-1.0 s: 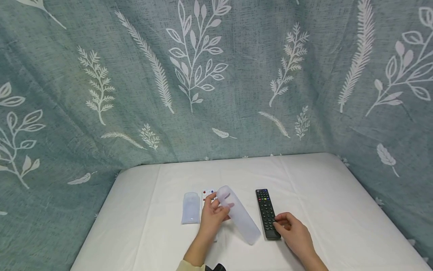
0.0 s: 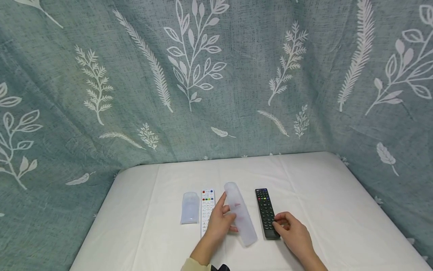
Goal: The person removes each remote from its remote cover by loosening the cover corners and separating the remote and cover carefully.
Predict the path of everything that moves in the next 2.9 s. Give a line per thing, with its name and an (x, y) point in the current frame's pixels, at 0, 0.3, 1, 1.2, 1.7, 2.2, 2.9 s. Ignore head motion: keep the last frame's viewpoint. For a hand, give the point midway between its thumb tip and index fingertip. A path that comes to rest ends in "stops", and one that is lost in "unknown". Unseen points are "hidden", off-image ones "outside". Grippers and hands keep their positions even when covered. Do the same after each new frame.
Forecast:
left hand: (235, 200) (236, 196) (238, 200) (236, 199) (241, 211) (242, 217) (242, 215)
right hand: (277, 217) (277, 217) (277, 218) (277, 218) (276, 212) (272, 211) (271, 210)

